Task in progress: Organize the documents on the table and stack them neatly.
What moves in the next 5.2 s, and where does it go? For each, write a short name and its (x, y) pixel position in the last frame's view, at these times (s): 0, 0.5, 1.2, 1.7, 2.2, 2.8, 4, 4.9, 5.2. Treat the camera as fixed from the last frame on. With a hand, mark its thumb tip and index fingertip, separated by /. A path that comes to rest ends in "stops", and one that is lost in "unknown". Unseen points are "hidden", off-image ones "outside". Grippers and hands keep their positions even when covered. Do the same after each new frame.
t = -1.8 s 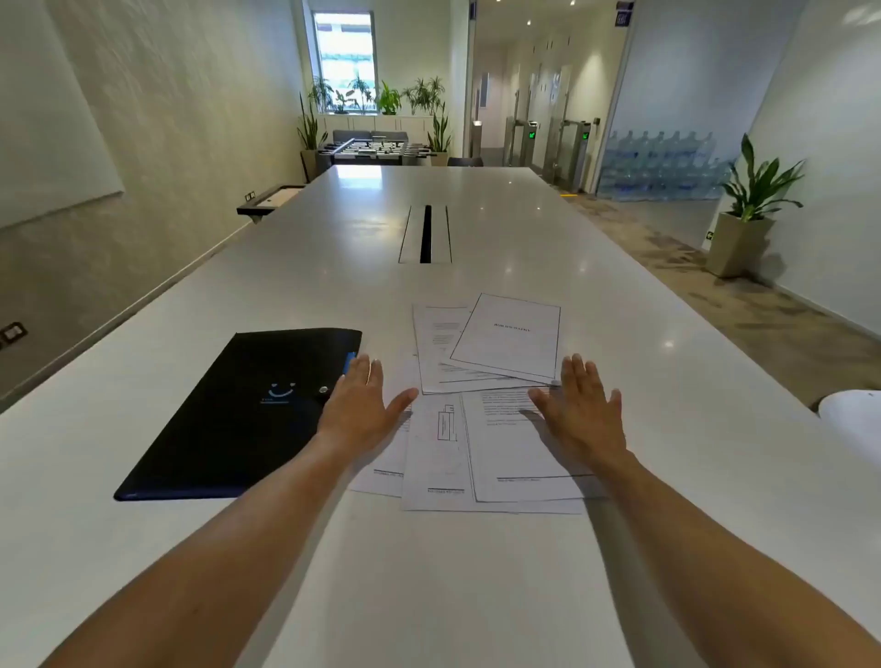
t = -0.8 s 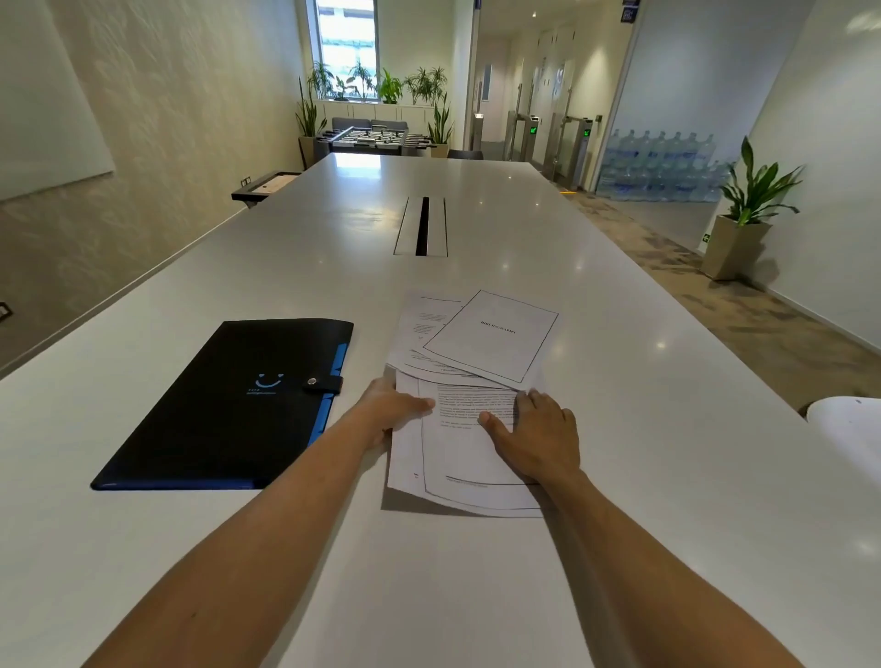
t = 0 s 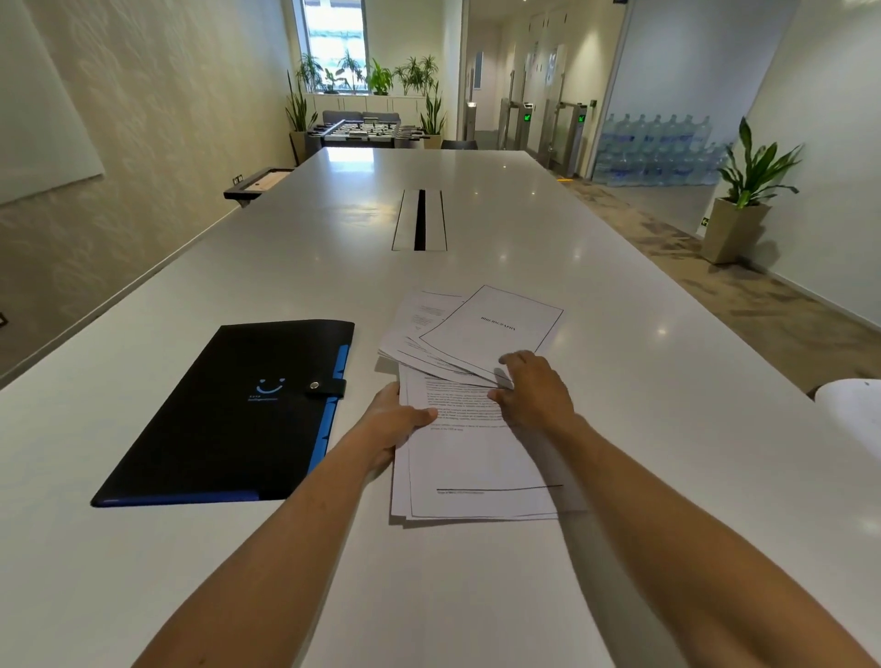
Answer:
stack of white printed documents: (468, 406) (474, 404) (474, 405) (479, 413) (464, 419) (475, 388) (483, 325) stops
left hand: (434, 416)/(426, 392) (437, 415)/(430, 388) (436, 415)/(432, 387) (369, 351)/(421, 381) (430, 391)/(419, 394) (430, 395)/(413, 356) (439, 274)/(401, 247) (396, 229)/(394, 191) (398, 287)/(375, 241)
right hand: (491, 392)/(504, 359) (491, 387)/(495, 371) (504, 376)/(500, 366) (532, 410)/(528, 399) (552, 470)/(519, 442) (539, 390)/(557, 374) (530, 319)/(561, 277) (566, 249)/(589, 198) (557, 310)/(554, 281)

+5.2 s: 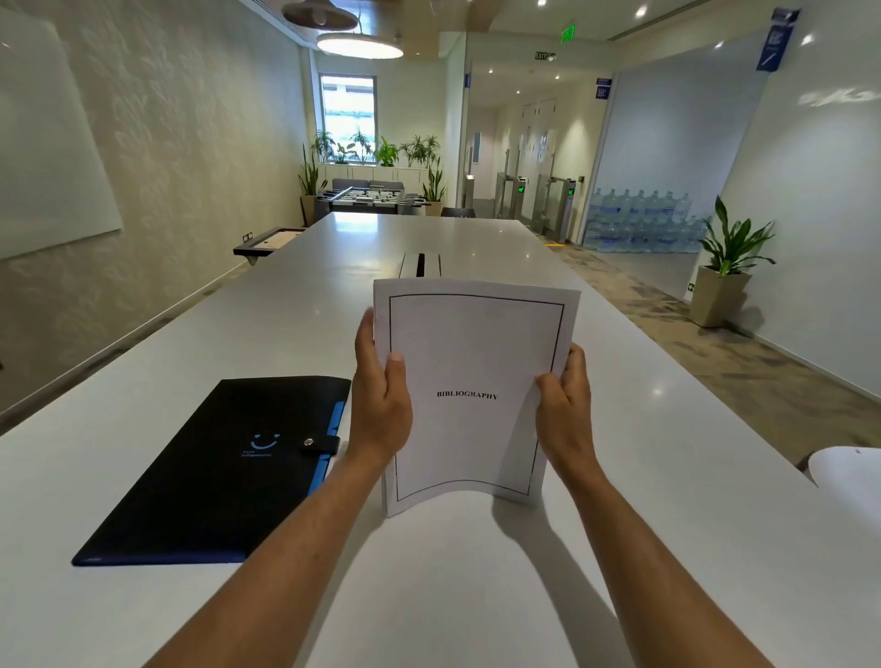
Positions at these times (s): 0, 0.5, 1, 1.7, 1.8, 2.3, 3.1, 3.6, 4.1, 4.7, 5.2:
stack of white printed documents: (468, 393) (468, 386) (461, 387) (455, 366) (458, 366) (486, 396) (473, 402) (472, 419) (469, 421) (473, 409) (465, 398)
left hand: (394, 352)/(374, 310) (387, 394)/(401, 379) (406, 401)/(396, 394) (406, 396)/(388, 383) (413, 402)/(383, 392) (431, 423)/(411, 413) (400, 386)/(380, 361) (394, 386)/(360, 326) (381, 389)/(353, 340) (380, 406)/(375, 381) (399, 397)/(392, 398)
right hand: (541, 376)/(538, 349) (539, 425)/(535, 424) (526, 441)/(523, 422) (541, 436)/(545, 437) (522, 438)/(511, 435) (540, 425)/(557, 408) (548, 404)/(551, 380) (545, 395)/(602, 338) (561, 396)/(586, 351) (554, 432)/(556, 417) (514, 449)/(519, 434)

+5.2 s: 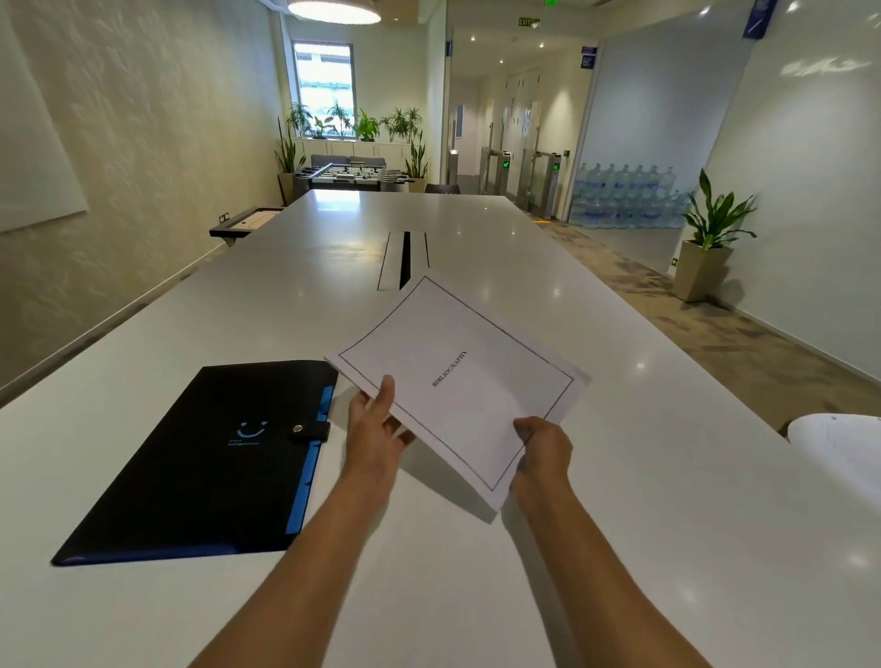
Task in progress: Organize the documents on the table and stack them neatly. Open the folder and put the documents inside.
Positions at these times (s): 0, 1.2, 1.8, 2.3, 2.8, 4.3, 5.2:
stack of white printed documents: (458, 379) (452, 460) stops
black and blue smiley folder: (213, 453) (213, 453) (213, 453) (213, 453) (215, 453) (211, 441) (247, 438)
left hand: (390, 380)/(382, 380) (410, 437)/(381, 402) (394, 424)/(373, 422) (282, 439)/(274, 418) (285, 448)/(275, 421) (313, 423)/(277, 373) (255, 401)/(264, 339)
right hand: (509, 428)/(513, 413) (512, 460)/(516, 440) (512, 449)/(520, 438) (319, 435)/(327, 431) (295, 438)/(300, 428) (343, 411)/(344, 391) (350, 405)/(349, 390)

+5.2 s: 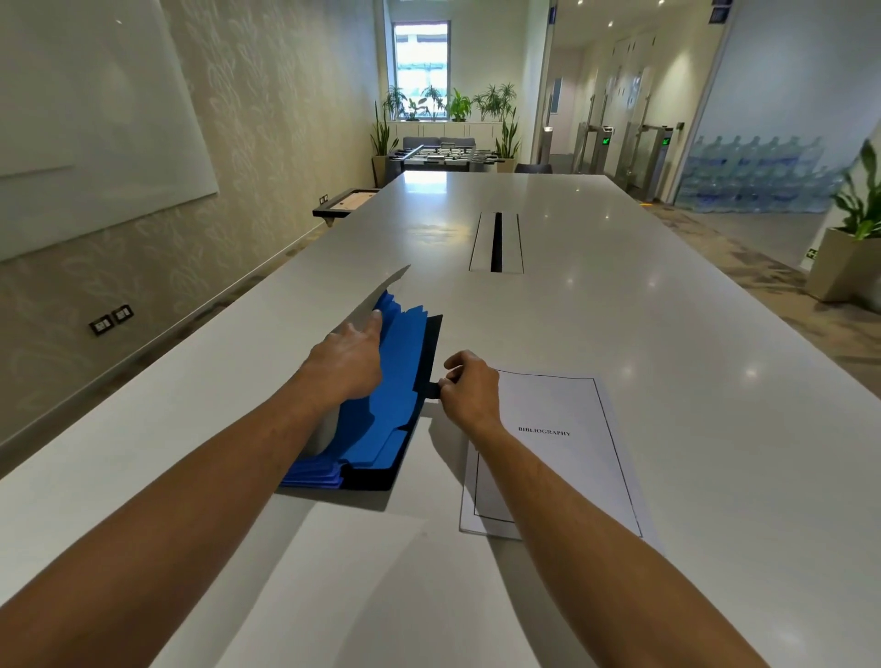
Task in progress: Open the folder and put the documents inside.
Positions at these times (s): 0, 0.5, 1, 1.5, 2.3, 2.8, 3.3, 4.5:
stack of white printed documents: (553, 442) (553, 442) (543, 448) (546, 449) (558, 413) (511, 384) (505, 427) hidden
black and blue smiley folder: (361, 399) (351, 403) (365, 410) (365, 411) (364, 411) (377, 410) (416, 412) (461, 426)
left hand: (365, 367)/(375, 310) (411, 390)/(401, 394) (486, 441)/(427, 414) (483, 450)/(430, 414) (460, 418)/(426, 394) (442, 398)/(442, 401) (483, 406)/(484, 404) (541, 413)/(540, 393)
right hand: (447, 380)/(447, 365) (467, 369)/(487, 352) (590, 428)/(619, 436) (596, 411)/(619, 431) (613, 413)/(608, 390) (566, 376)/(569, 355) (515, 403)/(528, 375) (546, 401)/(569, 372)

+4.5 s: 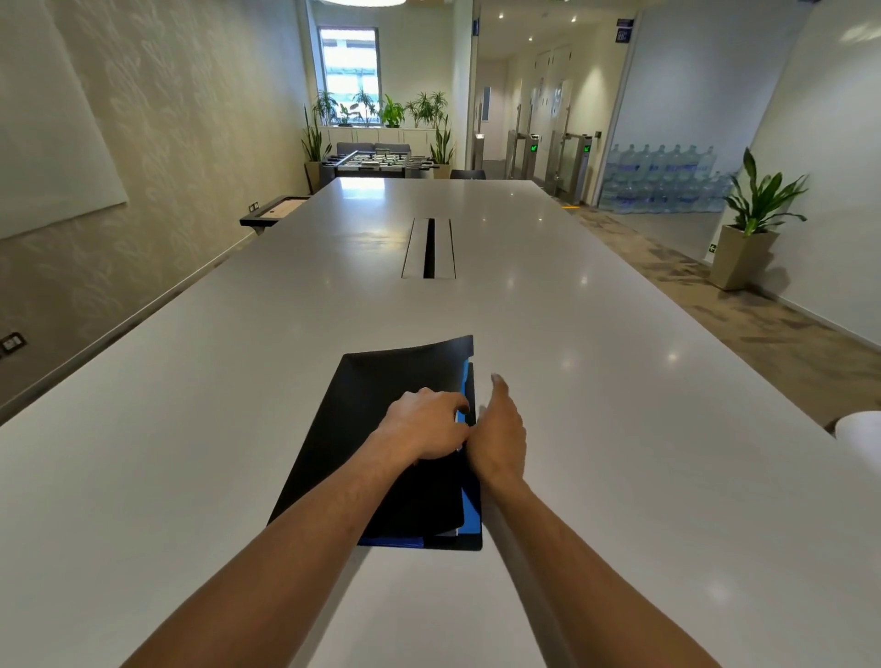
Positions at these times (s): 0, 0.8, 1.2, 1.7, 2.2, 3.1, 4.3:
black and blue smiley folder: (390, 439) (389, 444) (388, 444) (388, 445) (389, 443) (414, 397) (391, 315)
left hand: (467, 419)/(467, 398) (443, 427)/(453, 415) (449, 435)/(455, 422) (451, 435)/(456, 425) (405, 432)/(404, 415) (361, 400)/(352, 384) (344, 322)/(356, 318)
right hand: (473, 406)/(494, 375) (458, 430)/(454, 419) (453, 437)/(453, 425) (450, 443)/(454, 430) (462, 447)/(487, 424) (471, 405)/(481, 397) (422, 324)/(434, 318)

